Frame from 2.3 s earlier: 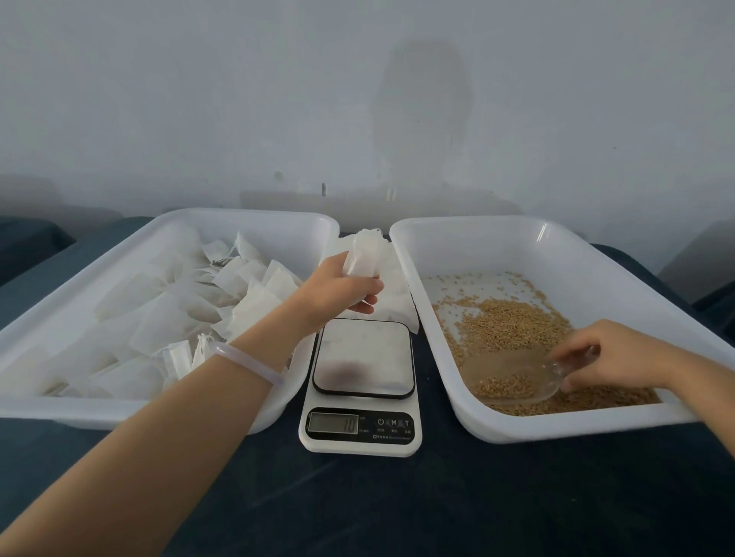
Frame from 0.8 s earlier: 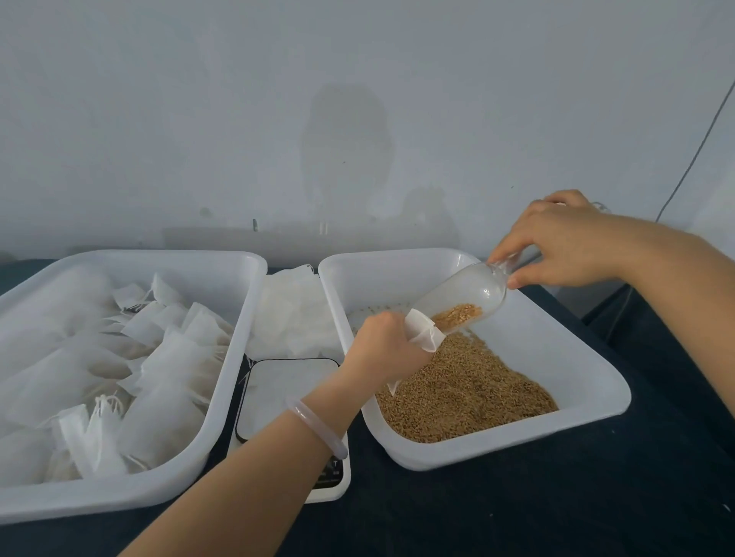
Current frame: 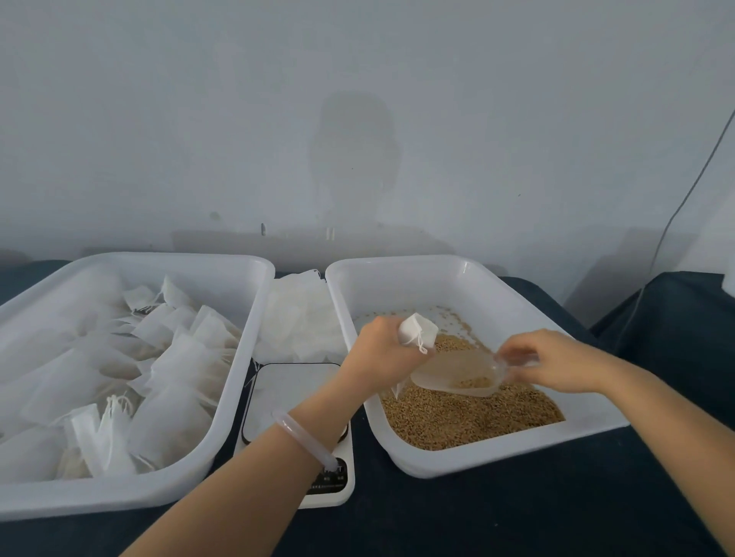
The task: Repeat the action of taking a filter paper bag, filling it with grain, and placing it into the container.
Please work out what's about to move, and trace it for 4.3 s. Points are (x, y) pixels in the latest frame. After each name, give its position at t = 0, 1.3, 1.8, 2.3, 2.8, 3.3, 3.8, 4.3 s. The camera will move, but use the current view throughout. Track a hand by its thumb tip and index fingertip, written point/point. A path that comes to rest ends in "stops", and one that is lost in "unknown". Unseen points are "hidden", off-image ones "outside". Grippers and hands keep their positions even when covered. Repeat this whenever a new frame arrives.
clear plastic scoop: (469, 372) (391, 416) stops
white filter paper bag: (415, 341) (298, 355) (307, 355) (307, 365) stops
left hand: (428, 347)/(412, 351) (307, 334)/(298, 347) (315, 334)/(306, 346) (315, 349)/(305, 357) (315, 352)/(302, 360) (308, 351)/(304, 360) (314, 350)/(303, 361) (315, 351)/(306, 364)
right hand: (495, 380)/(485, 361) (313, 393)/(309, 384) (328, 539)/(343, 492) (330, 534)/(342, 497) (318, 507)/(324, 454) (339, 433)/(331, 423) (340, 519)/(343, 472) (330, 508)/(329, 462)

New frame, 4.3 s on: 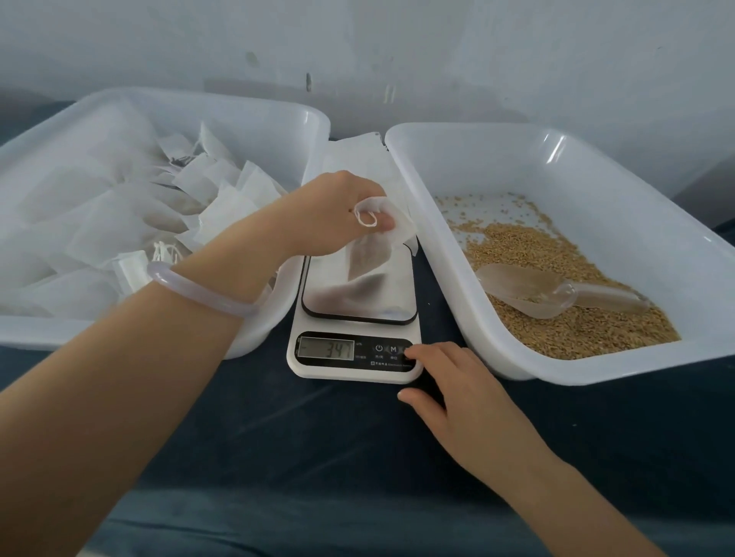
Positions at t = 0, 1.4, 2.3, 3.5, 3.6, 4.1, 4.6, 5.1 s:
white filter paper bag: (377, 240) (362, 247) (364, 256) (368, 247) (368, 246) (367, 246) (366, 250) (398, 197)
left hand: (389, 220)/(379, 233) (378, 230)/(386, 226) (372, 259)/(360, 250) (370, 256)/(367, 238) (371, 255)/(368, 239) (367, 253)/(368, 238) (366, 240)/(364, 242) (385, 186)/(377, 199)
right hand: (397, 386)/(396, 342) (385, 256)/(400, 176) (375, 252)/(393, 264) (361, 264)/(364, 202) (359, 265)/(363, 203) (364, 264)/(363, 209) (367, 254)/(363, 223) (368, 219)/(382, 169)

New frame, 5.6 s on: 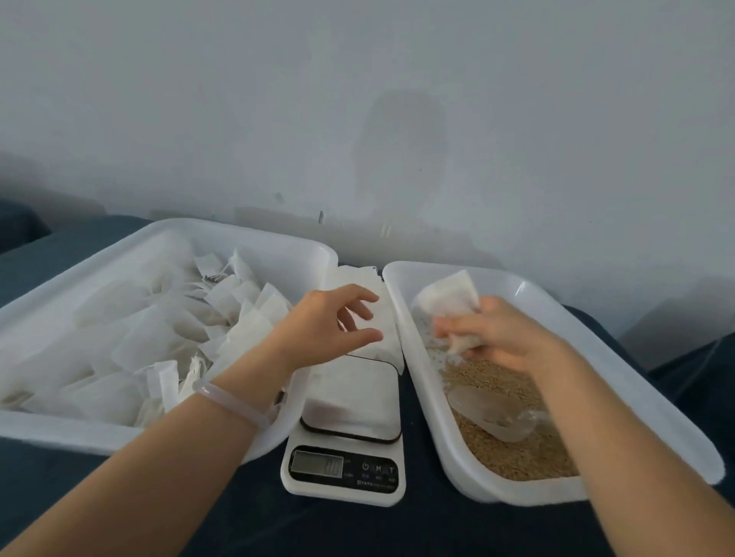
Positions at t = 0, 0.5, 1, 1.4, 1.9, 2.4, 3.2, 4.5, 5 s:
white filter paper bag: (452, 308) (509, 352) (517, 366) (521, 359) (447, 309) (363, 360) (361, 381) (365, 370) (339, 299)
left hand: (382, 334)/(381, 303) (378, 338)/(372, 338) (375, 338)/(366, 347) (375, 337)/(366, 346) (403, 337)/(394, 298) (368, 330)/(349, 345) (357, 375)/(348, 375) (358, 357)/(358, 362) (333, 291)/(318, 300)
right hand: (430, 329)/(433, 322) (494, 366)/(504, 364) (511, 380)/(518, 373) (497, 374)/(507, 364) (416, 325)/(411, 308) (368, 357)/(395, 365) (374, 373)/(382, 386) (355, 381)/(357, 330) (370, 335)/(379, 299)

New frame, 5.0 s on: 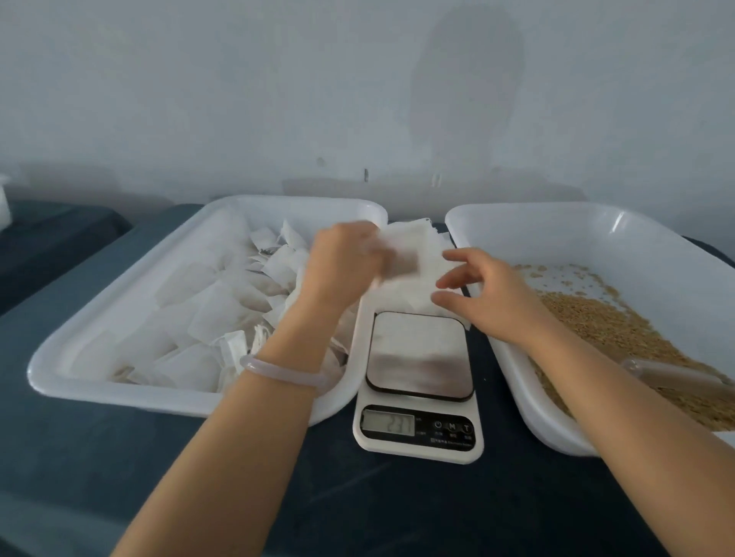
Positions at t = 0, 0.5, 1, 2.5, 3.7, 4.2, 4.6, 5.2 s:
white filter paper bag: (390, 255) (317, 337) (325, 328) hidden hidden hidden hidden hidden
white filter paper bag: hidden hidden hidden (415, 260) (433, 284) (447, 270) (428, 269) (436, 284)
left hand: (383, 248)/(368, 259) (328, 318)/(324, 296) (325, 270)/(304, 252) (381, 280)/(369, 265) (435, 283)/(410, 302) (429, 250)/(435, 253) (409, 239)/(403, 223) (416, 243)/(412, 251)
right hand: (430, 291)/(435, 251) (431, 294)/(432, 263) (437, 291)/(434, 267) (440, 293)/(427, 287) (451, 266)/(455, 291) (462, 269)/(450, 256) (463, 268)/(444, 265) (454, 282)/(435, 273)

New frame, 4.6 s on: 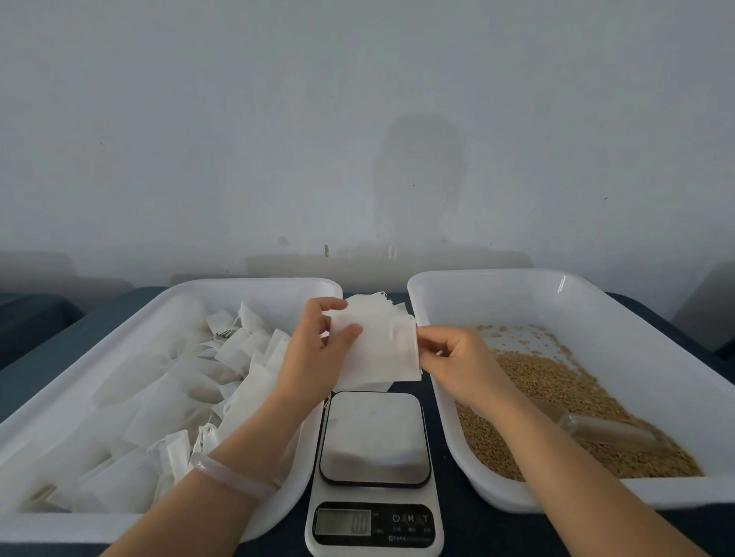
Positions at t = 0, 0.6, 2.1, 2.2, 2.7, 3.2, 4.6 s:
clear plastic scoop: (563, 421) (563, 421) (563, 421) (563, 421) (536, 418) (534, 423) (672, 333)
white filter paper bag: (377, 347) (384, 362) (386, 374) (381, 371) (381, 370) (377, 375) (506, 370)
left hand: (355, 321)/(347, 307) (361, 324)/(356, 333) (406, 382)/(377, 371) (406, 376)/(378, 365) (406, 371)/(374, 366) (407, 377)/(372, 370) (556, 384)/(514, 346)
right hand: (407, 346)/(388, 344) (400, 360)/(380, 353) (439, 338)/(425, 323) (489, 366)/(475, 338) (574, 433)/(565, 418) (562, 424)/(541, 414) (624, 308)/(585, 288)

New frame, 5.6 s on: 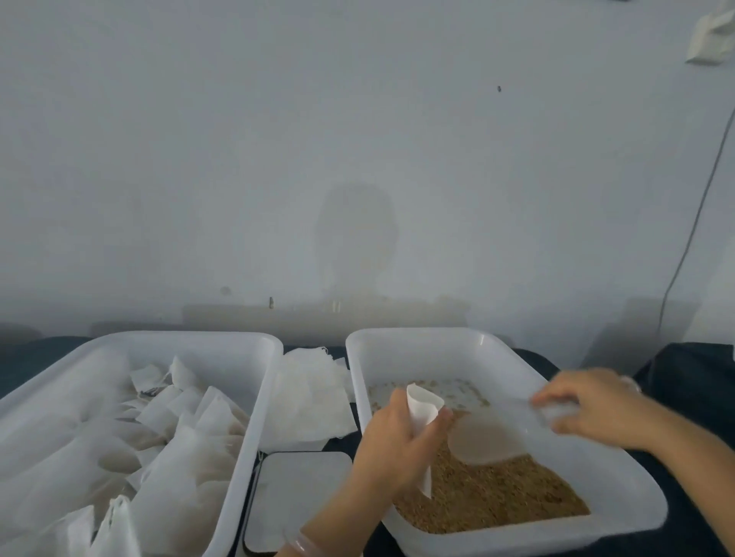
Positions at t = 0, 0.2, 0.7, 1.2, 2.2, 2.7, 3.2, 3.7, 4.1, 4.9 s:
clear plastic scoop: (500, 432) (490, 483) (503, 457) (500, 400) (486, 398) (492, 472) (469, 486) stops
white filter paper bag: (423, 425) (418, 428) (425, 444) (428, 450) (430, 451) (428, 444) (385, 390) (314, 440) (300, 476) (309, 480)
left hand: (449, 407)/(423, 404) (442, 410)/(417, 411) (448, 430)/(413, 412) (456, 447)/(411, 419) (456, 447)/(411, 419) (445, 436)/(414, 424) (399, 365)/(379, 374) (330, 408)/(294, 426) (321, 439)/(291, 451) (305, 473)/(290, 471)
right hand: (542, 430)/(521, 404) (522, 461)/(489, 451) (538, 458)/(519, 432) (538, 396)/(513, 373) (519, 385)/(499, 363) (518, 464)/(498, 442) (428, 427)/(425, 394) (299, 463)/(307, 437) (300, 467)/(312, 456) (311, 466)/(327, 481)

